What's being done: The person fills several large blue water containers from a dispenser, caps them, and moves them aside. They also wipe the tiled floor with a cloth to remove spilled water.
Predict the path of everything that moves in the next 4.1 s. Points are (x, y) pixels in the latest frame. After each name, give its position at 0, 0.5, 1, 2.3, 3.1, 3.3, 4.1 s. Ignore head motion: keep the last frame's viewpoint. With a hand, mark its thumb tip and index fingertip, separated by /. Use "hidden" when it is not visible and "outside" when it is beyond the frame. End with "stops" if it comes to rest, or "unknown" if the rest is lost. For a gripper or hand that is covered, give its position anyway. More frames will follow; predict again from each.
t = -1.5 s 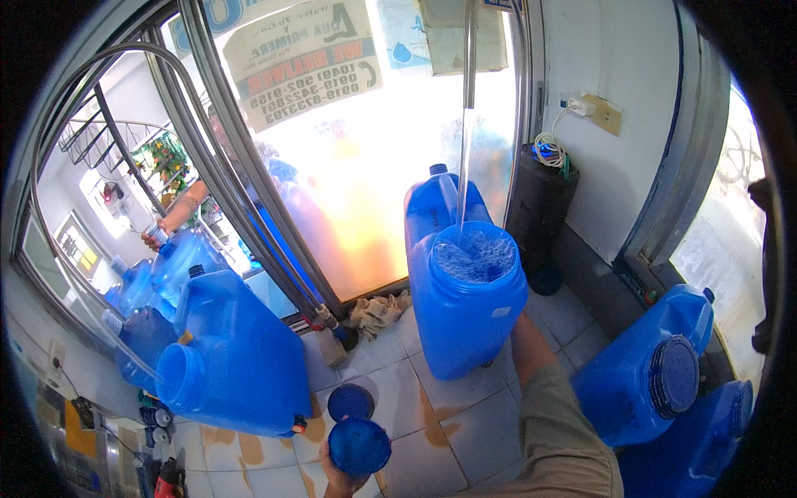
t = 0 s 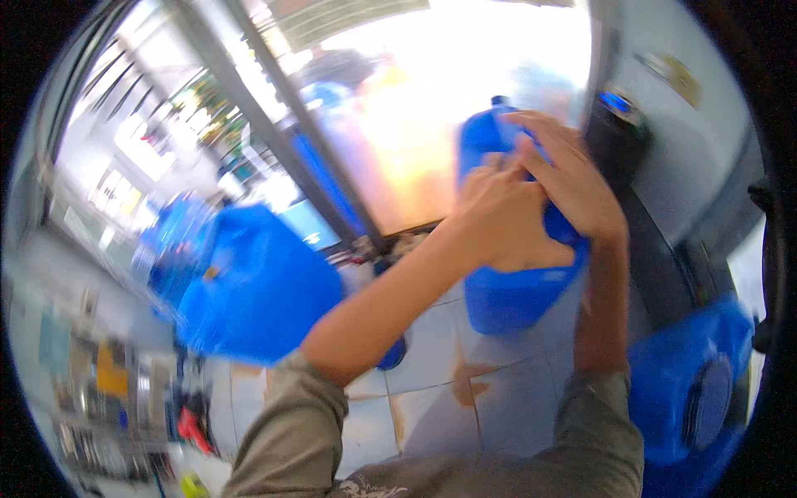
blue rectangular water container: (511, 243) (511, 243) (518, 247) (258, 439) (180, 391) stops
blue screw cap: (548, 199) (520, 194) (552, 203) (186, 423) (146, 423) stops
round translucent blue water bottle: (174, 259) (174, 259) (174, 259) (174, 259) (174, 259) (174, 259) (199, 275)
left hand: (566, 261)/(548, 191) (529, 139)/(537, 159) (580, 235)/(560, 194) (208, 457)/(192, 419) (156, 447)/(139, 407) (125, 366)/(109, 331) (170, 246)/(171, 239)
right hand: (527, 137)/(517, 114) (522, 181)/(528, 161) (513, 117)/(521, 138) (207, 437)/(214, 418) (131, 377)/(140, 373) (164, 370)/(173, 350) (223, 315)/(257, 306)

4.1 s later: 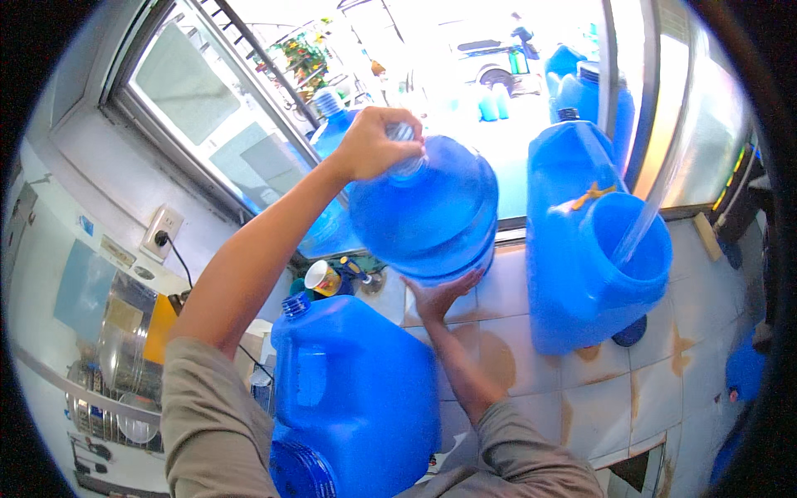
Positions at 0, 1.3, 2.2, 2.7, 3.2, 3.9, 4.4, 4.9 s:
blue rectangular water container: (355, 392) (353, 393) (392, 257) stops
blue screw cap: (299, 473) (304, 475) (325, 244) stops
round translucent blue water bottle: (423, 208) (454, 116) stops
blue rectangular water container with red tap: (747, 364) (747, 364) (747, 364) (747, 364) (750, 321) (713, 265) (722, 255) (722, 242)
left hand: (420, 145)/(418, 137) (325, 335)/(326, 355) (361, 315)/(328, 248) (339, 284)/(295, 266) (658, 416)/(662, 394) (745, 306)/(743, 228) (751, 295)/(734, 207) (750, 275)/(738, 195)
right hand: (401, 277)/(477, 268) (415, 482)/(448, 425) (427, 428)/(440, 411) unknown

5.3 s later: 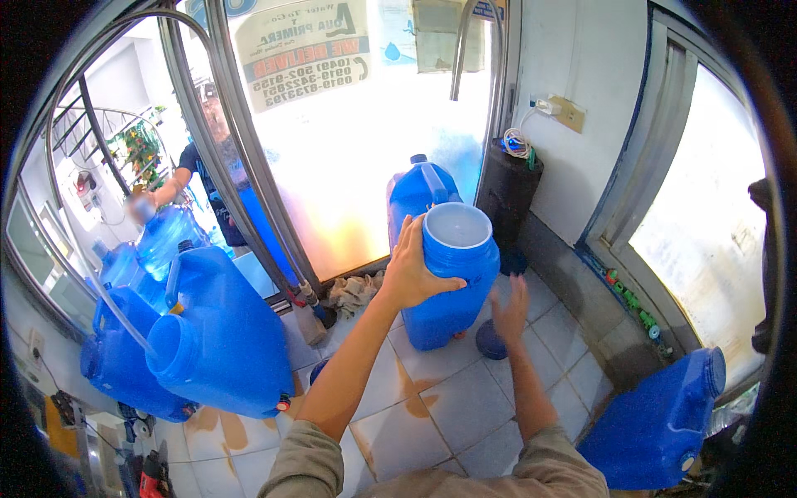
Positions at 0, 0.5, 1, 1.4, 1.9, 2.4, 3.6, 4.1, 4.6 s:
blue rectangular water container: (121, 361) (121, 361) (121, 361) (121, 361) (121, 361) (121, 361) (121, 361) (144, 356) (154, 362)
blue screw cap: (91, 359) (91, 359) (91, 359) (91, 359) (91, 359) (91, 359) (91, 359) (104, 340) (111, 365)
white plastic inner lid: (457, 227) (452, 225) (518, 279) (500, 335) stops
dark blue water container with clear lid: (654, 423) (654, 423) (654, 423) (654, 423) (646, 409) (528, 416) (586, 330) stops
left hand: (461, 283)/(425, 212) (458, 283)/(421, 212) (456, 278)/(404, 210) (382, 384)/(361, 337) (381, 454)/(381, 442) (385, 468)/(386, 459) (210, 479)/(198, 472) (93, 302)/(89, 300) (120, 310)/(120, 314)
right hand: (489, 297)/(509, 277) (467, 236)/(466, 237) (516, 297)/(517, 297) (562, 351)/(581, 338) (704, 371)/(710, 384) (594, 377)/(603, 352) (335, 492)/(329, 474) (292, 483)/(291, 467) (264, 486)/(264, 470)

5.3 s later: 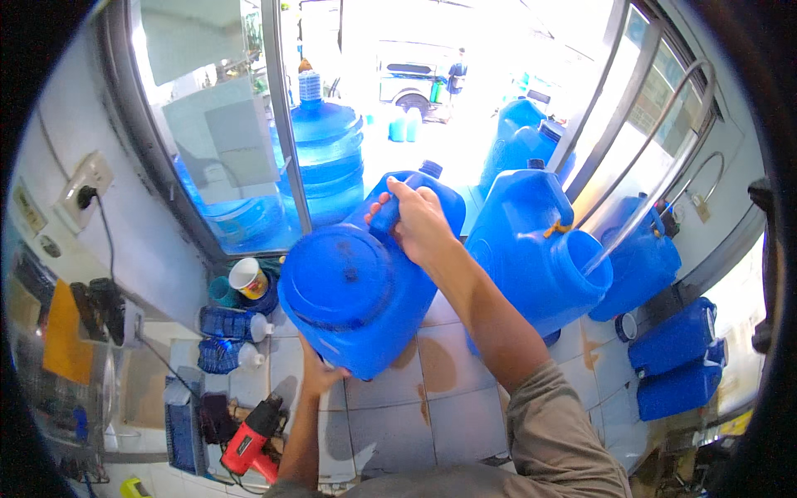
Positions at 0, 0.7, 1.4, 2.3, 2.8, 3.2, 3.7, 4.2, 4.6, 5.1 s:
blue rectangular water container: (371, 274) (436, 184) (474, 135) stops
blue screw cap: (336, 274) (446, 134) (503, 119) stops
dark blue water container with pink lid: (680, 386) (680, 386) (680, 386) (680, 383) (662, 428) (652, 397) (676, 398) (689, 378) (696, 375) (696, 375)
left hand: (357, 375)/(307, 318) (436, 235)/(390, 203) (413, 408)/(416, 406) (561, 414)/(558, 410) (575, 426)/(569, 420) (584, 423)/(584, 393) (609, 440)/(631, 409) (555, 410)/(552, 378) (456, 419)/(437, 413) (326, 472)/(331, 485)
right hand: (391, 176)/(388, 187) (456, 320)/(463, 295) (456, 456)/(456, 441) (715, 359)/(723, 363) (701, 426)/(708, 405) (698, 405)/(700, 386) (690, 420)/(704, 385) (709, 393)/(723, 363) (687, 316)/(694, 294) (642, 275)/(665, 257)

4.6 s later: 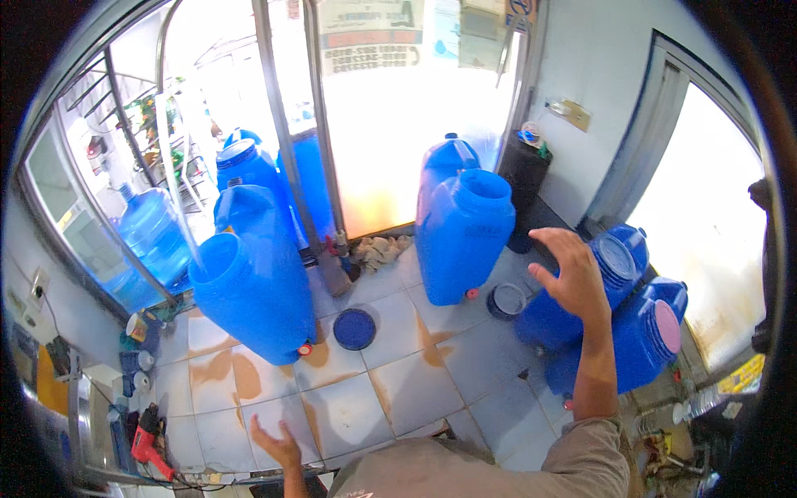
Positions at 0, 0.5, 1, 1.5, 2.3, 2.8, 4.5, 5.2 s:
beige cloth with checked stripe: (380, 251) (380, 251) (380, 251) (380, 251) (383, 253) (363, 261) (313, 406) (294, 414)
left hand: (279, 425)/(253, 418) (213, 474)/(231, 491) (211, 469)/(227, 489) (213, 471)/(230, 486) (213, 472)/(232, 490) (265, 395)/(256, 388) (237, 390)/(245, 386) (210, 395)/(201, 385)
right hand: (541, 267)/(543, 229) (474, 234)/(515, 196) (479, 236)/(516, 199) (516, 274)/(525, 269) (382, 242)/(392, 238) (353, 222)/(352, 214) (383, 375)/(387, 371) (379, 334)/(393, 308)

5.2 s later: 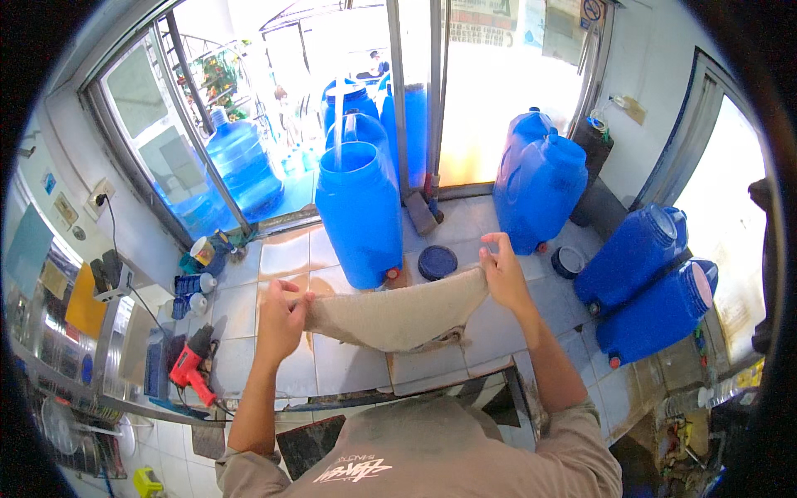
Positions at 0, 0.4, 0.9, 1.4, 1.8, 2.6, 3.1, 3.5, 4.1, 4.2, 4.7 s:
beige cloth with checked stripe: (396, 315) (367, 270) (344, 247) (327, 299) (351, 347) (320, 311) (274, 373) (258, 318) (282, 263) (285, 258) (280, 326)
left hand: (307, 293)/(296, 285) (244, 226)/(243, 217) (223, 242)/(217, 226) (178, 267)/(177, 264) (269, 314)/(272, 307) (253, 389)/(229, 381) (255, 394)/(228, 386) (262, 399)/(232, 392) (264, 403)/(236, 396) (263, 403)/(235, 396) (256, 395)/(234, 390)
right hand: (476, 255)/(488, 236) (467, 179)/(454, 169) (437, 202)/(433, 159) (465, 246)/(469, 234) (405, 291)/(405, 288) (313, 317)/(300, 302) (275, 391)/(257, 383) (252, 333)/(241, 324) (265, 262)/(265, 250) (272, 253)/(271, 242) (277, 342)/(269, 322)

